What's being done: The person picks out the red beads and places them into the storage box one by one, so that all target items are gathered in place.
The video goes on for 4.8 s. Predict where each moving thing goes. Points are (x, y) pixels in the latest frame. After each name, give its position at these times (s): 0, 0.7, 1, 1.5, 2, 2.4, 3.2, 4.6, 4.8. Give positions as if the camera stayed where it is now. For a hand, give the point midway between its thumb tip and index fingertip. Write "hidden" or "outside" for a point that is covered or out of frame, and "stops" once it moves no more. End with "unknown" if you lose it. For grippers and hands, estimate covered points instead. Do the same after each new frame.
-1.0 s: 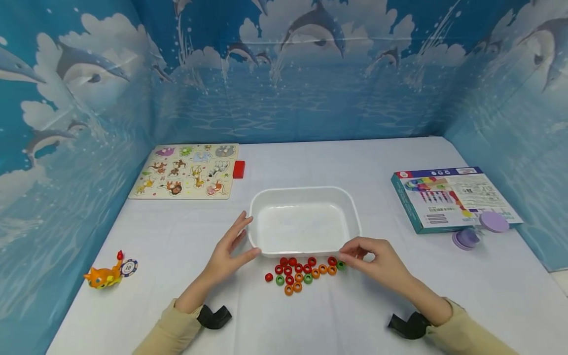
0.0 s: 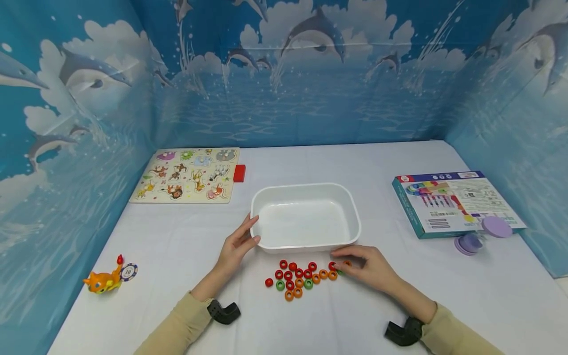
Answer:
red bead: (332, 266) (332, 264) (335, 262) (316, 225) (268, 207) (269, 214) stops
right hand: (344, 262) (340, 265) (342, 263) (324, 227) (277, 206) (277, 214) (326, 240) (318, 267) (318, 267)

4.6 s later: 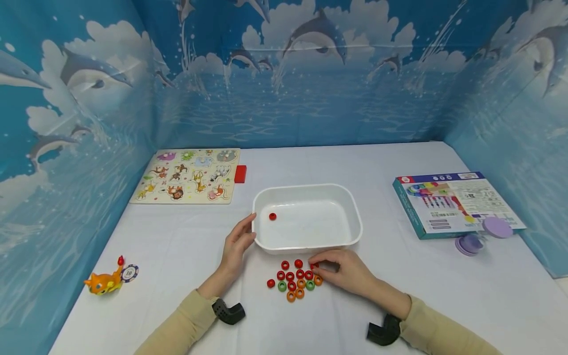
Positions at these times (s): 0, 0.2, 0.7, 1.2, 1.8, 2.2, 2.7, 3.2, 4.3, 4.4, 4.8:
red bead: (313, 266) (313, 266) (300, 214) (281, 201) (280, 215) stops
right hand: (320, 268) (320, 268) (310, 215) (289, 200) (287, 215) (289, 198) (313, 236) (314, 274) stops

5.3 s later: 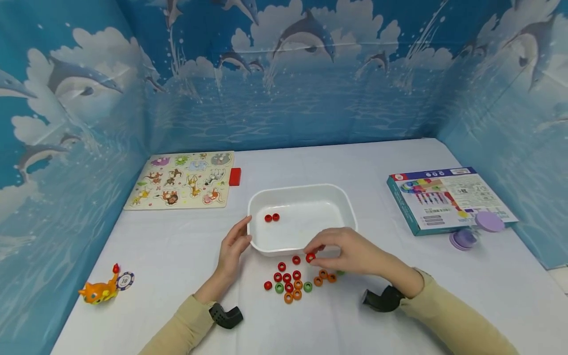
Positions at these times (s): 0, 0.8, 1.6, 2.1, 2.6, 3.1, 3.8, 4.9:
red bead: (311, 257) (281, 208) stops
red bead: (296, 260) (296, 260) (296, 260) (296, 260) (296, 260) (300, 266) (294, 218) (289, 211)
right hand: (317, 259) (287, 207) (292, 203) (308, 257) (306, 266) (307, 266) (300, 220) (297, 202)

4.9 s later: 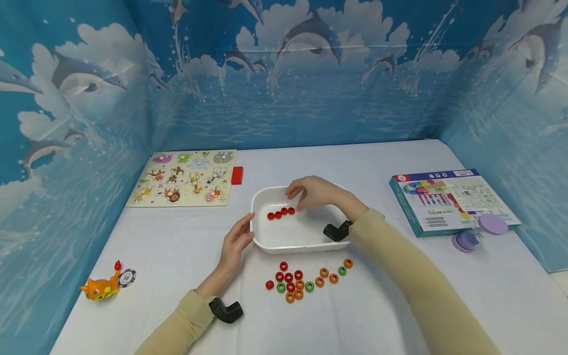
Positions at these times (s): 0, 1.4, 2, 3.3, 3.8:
red bead: (298, 274) (299, 274) (299, 274) (298, 204) (298, 210)
right hand: (300, 202) (307, 272) (307, 276) (306, 203) (306, 210)

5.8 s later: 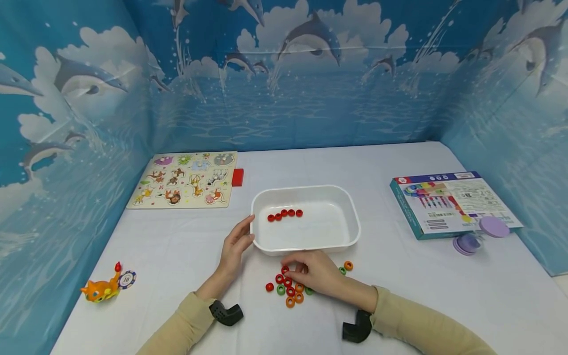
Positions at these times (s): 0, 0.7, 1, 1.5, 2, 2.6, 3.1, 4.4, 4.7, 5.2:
red bead: (285, 269) (286, 255) (278, 222) (270, 220) (274, 229) stops
red bead: (280, 279) (280, 279) (280, 279) (280, 279) (280, 279) (280, 279) (280, 279) (282, 279) (287, 271) (281, 213)
right hand: (292, 270) (293, 258) (286, 222) (279, 219) (282, 228) (286, 231) (286, 277) (288, 280) (295, 274) (291, 214)

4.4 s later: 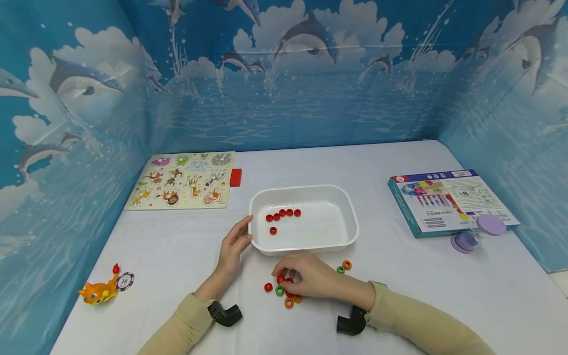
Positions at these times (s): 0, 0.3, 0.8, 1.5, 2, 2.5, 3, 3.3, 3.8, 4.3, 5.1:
red bead: (280, 279) (285, 271) (279, 213) (280, 227) stops
red bead: (287, 282) (287, 282) (287, 282) (287, 282) (287, 282) (287, 282) (288, 281) (289, 282) (289, 278) (283, 210) (287, 219)
right hand: (286, 280) (293, 274) (289, 214) (287, 226) (286, 212) (297, 270) (295, 282) (295, 282) (295, 279) (290, 213) (293, 221)

